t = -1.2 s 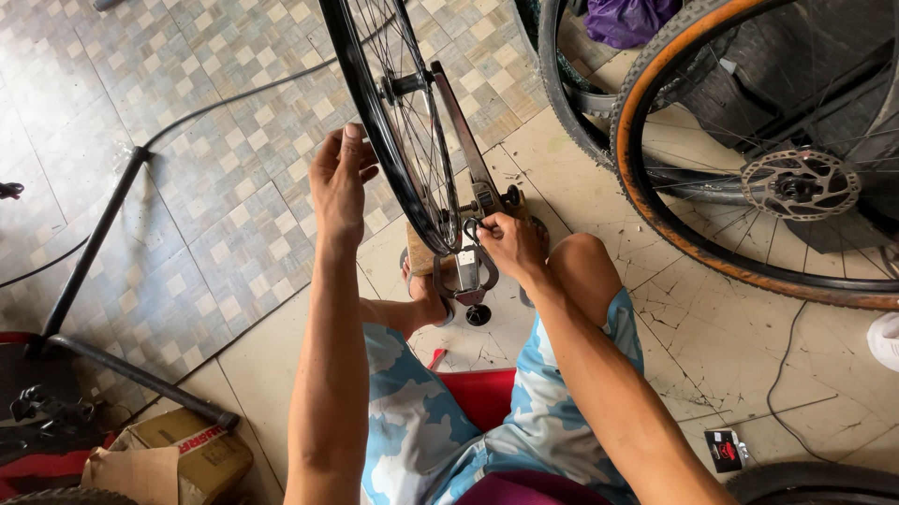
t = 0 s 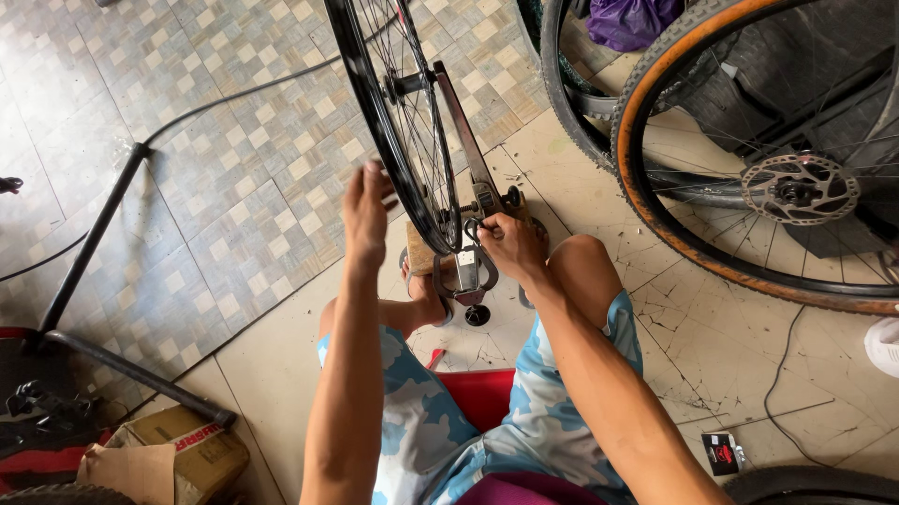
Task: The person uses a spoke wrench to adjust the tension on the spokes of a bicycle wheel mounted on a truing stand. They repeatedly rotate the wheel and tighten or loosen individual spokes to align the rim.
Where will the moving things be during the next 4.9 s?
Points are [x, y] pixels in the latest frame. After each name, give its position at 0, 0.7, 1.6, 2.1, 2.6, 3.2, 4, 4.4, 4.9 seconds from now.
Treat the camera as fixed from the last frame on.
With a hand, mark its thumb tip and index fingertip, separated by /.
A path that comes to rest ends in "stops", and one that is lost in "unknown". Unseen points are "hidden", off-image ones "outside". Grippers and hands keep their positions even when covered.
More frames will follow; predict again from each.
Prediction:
left hand: [371, 165]/[387, 164] [344, 132]/[381, 135] [384, 162]/[407, 158] [414, 205]/[429, 209] [418, 203]/[431, 207] [430, 195]/[434, 204] [413, 167]/[420, 188] [407, 195]/[413, 199] [444, 227]/[442, 227]
right hand: [479, 230]/[483, 230] [478, 231]/[483, 229] [478, 232]/[482, 232] [479, 232]/[480, 230] [479, 232]/[481, 229] [478, 231]/[480, 231] [478, 235]/[481, 234] [469, 229]/[473, 229] [456, 236]/[462, 238]

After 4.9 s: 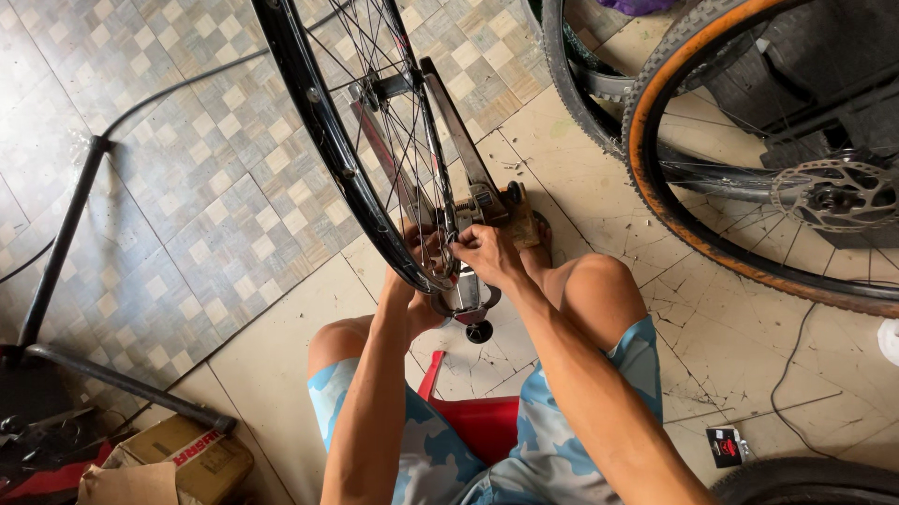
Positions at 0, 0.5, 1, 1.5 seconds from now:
left hand: [438, 234]/[435, 232] [441, 237]/[449, 245] [443, 238]/[446, 246] [443, 263]/[432, 232]

